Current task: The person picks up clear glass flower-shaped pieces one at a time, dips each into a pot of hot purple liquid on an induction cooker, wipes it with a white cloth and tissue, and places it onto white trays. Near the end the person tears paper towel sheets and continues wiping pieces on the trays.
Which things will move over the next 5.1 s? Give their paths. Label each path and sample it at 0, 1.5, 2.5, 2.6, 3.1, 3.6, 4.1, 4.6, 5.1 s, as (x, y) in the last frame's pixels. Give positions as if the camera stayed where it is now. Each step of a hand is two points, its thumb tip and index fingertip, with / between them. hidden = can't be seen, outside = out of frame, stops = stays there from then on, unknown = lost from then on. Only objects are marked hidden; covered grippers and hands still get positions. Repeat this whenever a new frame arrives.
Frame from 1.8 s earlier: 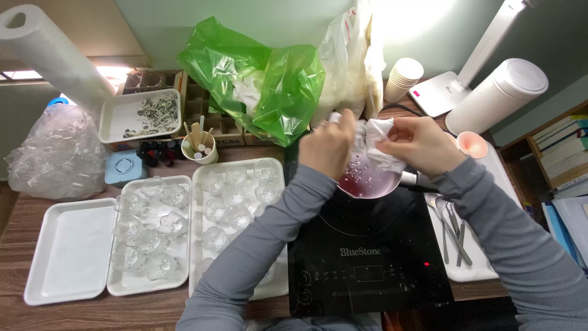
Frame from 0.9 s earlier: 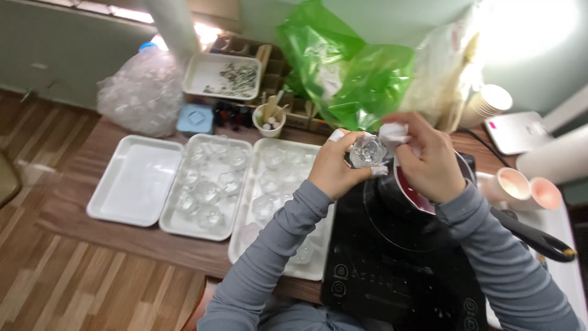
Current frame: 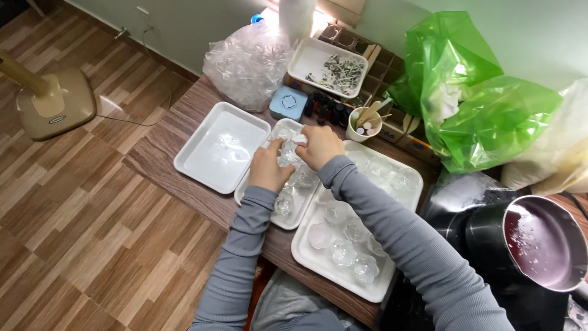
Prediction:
crumpled white tissue: (300, 140) (328, 160) outside outside outside outside outside outside outside
clear glass flower-shaped piece: (288, 152) hidden (316, 157) stops
clear glass flower-shaped piece: (304, 177) (312, 172) (516, 225) (531, 228) (550, 224) (550, 218) (557, 216) (546, 215) (555, 214)
left hand: (293, 167)/(283, 140) (314, 194)/(304, 159) (553, 258)/(570, 221) (571, 262)/outside (579, 228)/outside (583, 204)/outside (581, 215)/outside (572, 199)/(587, 200) (583, 212)/outside
right hand: (298, 146)/(304, 139) (326, 168)/(333, 164) outside outside outside outside outside outside outside

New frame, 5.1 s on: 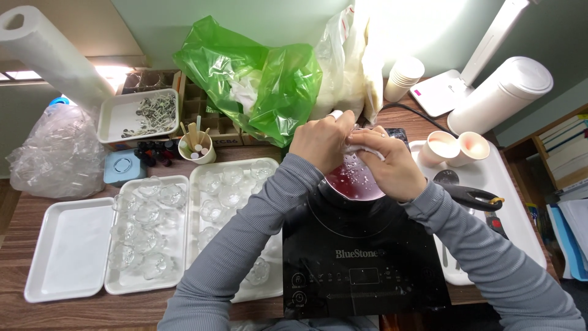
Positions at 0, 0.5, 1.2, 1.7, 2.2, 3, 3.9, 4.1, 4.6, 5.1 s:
crumpled white tissue: (362, 150) (351, 145) (361, 137) (358, 141) (363, 137) (362, 132) (353, 148) (354, 150) (366, 140) (354, 137)
left hand: (343, 137)/(342, 127) (343, 141)/(341, 130) (344, 153)/(345, 143) (348, 137)/(348, 133) (347, 133)/(345, 129) (337, 131)/(340, 124) (341, 136)/(342, 128) (343, 140)/(343, 131) (332, 138)/(335, 124) (339, 134)/(341, 128)
right hand: (359, 155)/(347, 141) (375, 158)/(349, 155) (363, 158)/(351, 147) (376, 156)/(356, 153) (374, 154)/(349, 146) (372, 149)/(349, 139) (372, 154)/(353, 141) (371, 160)/(349, 149) (384, 152)/(359, 149) (368, 153)/(348, 148)

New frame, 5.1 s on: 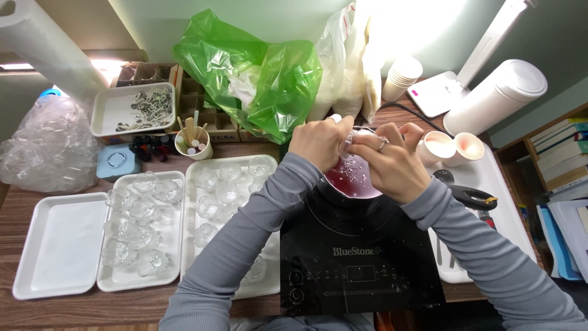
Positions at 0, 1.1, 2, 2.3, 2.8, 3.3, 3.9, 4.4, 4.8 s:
crumpled white tissue: (355, 138) (363, 129) (373, 127) (350, 141) (358, 145) (373, 150) (382, 165) (357, 147) (268, 165)
clear glass flower-shaped piece: (346, 141) (350, 141) (344, 142) (344, 145) (351, 147) (352, 144) (340, 134) (336, 139) (242, 182)
left hand: (340, 134)/(341, 128) (341, 142)/(339, 128) (347, 155)/(345, 132) (340, 154)/(345, 134) (350, 153)/(347, 134) (336, 140)/(340, 129) (342, 150)/(333, 119) (353, 156)/(329, 129) (259, 201)/(230, 165)
right hand: (369, 154)/(349, 149) (355, 128)/(362, 117) (374, 147)/(366, 133) (372, 167)/(341, 154) (367, 158)/(359, 156) (361, 162)/(364, 142) (372, 155)/(372, 143) (347, 138)/(354, 135) (248, 168)/(254, 164)

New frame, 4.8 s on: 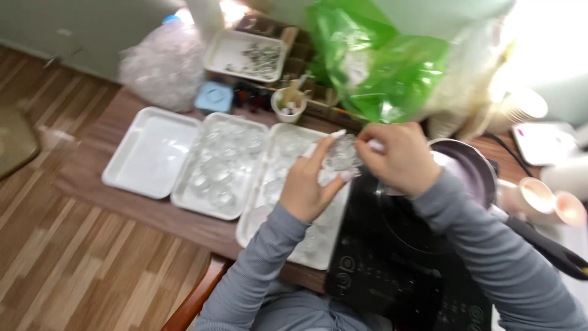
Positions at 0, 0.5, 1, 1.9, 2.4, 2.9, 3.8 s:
crumpled white tissue: (377, 147) (244, 162) hidden hidden (361, 198) (557, 188) (514, 170)
clear glass flower-shaped piece: (343, 154) (236, 169) (235, 177) (241, 173) stops
clear glass flower-shaped piece: (217, 172) (217, 172) (217, 172) (210, 174) (307, 186) (450, 181) (467, 172)
left hand: (353, 178)/(337, 135) (216, 205)/(186, 189) (231, 212)/(194, 195) (224, 195)/(186, 177) (325, 199)/(307, 163) (451, 204)/(468, 165) (466, 167)/(475, 152)
right hand: (358, 143)/(361, 142) (242, 162)/(247, 161) (240, 166)/(247, 164) (225, 185)/(217, 179) (359, 190)/(347, 160) (554, 174)/(578, 160) (491, 190)/(485, 182)

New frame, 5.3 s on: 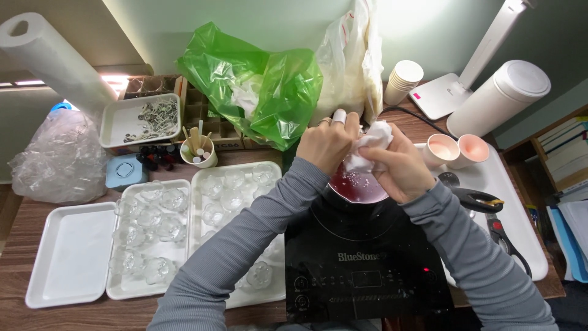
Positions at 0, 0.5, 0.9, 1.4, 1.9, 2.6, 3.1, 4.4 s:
crumpled white tissue: (369, 146) (380, 135) (372, 145) (383, 136) (384, 138) (377, 148) (367, 152) (386, 138)
clear glass flower-shaped piece: (353, 147) (356, 137) (352, 146) (353, 148) (359, 155) (353, 155) (351, 160) (335, 142)
left hand: (343, 129)/(342, 125) (356, 155)/(357, 122) (350, 163)/(349, 143) (361, 172)/(369, 143) (363, 173)/(364, 143) (355, 175)/(362, 151) (351, 174)/(365, 152) (327, 153)/(328, 132)
right hand: (366, 150)/(369, 130) (365, 154)/(382, 118) (357, 168)/(370, 133) (364, 159)/(376, 127) (366, 151)/(375, 134) (369, 165)/(366, 144) (365, 164)/(356, 153) (370, 159)/(366, 149)

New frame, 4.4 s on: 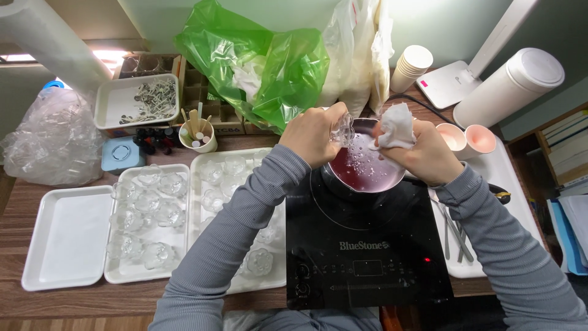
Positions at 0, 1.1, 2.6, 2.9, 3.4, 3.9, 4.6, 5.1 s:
crumpled white tissue: (396, 127) (384, 128) (374, 149) (382, 130) (388, 128) (397, 129) (394, 136) (391, 144)
clear glass flower-shaped piece: (342, 131) (343, 134) (347, 137) (356, 136) (360, 132) (356, 133) (340, 128) (339, 134)
left hand: (333, 142)/(335, 120) (335, 145)/(339, 122) (359, 155)/(359, 131) (361, 148)/(354, 128) (355, 140)/(358, 121) (360, 133)/(354, 122) (353, 139)/(339, 119) (353, 149)/(344, 122)
right hand: (378, 149)/(374, 138) (380, 148)/(374, 132) (363, 145)/(362, 131) (356, 147)/(356, 135) (359, 149)/(354, 130) (365, 158)/(367, 141) (375, 149)/(369, 140) (368, 150)/(372, 131)

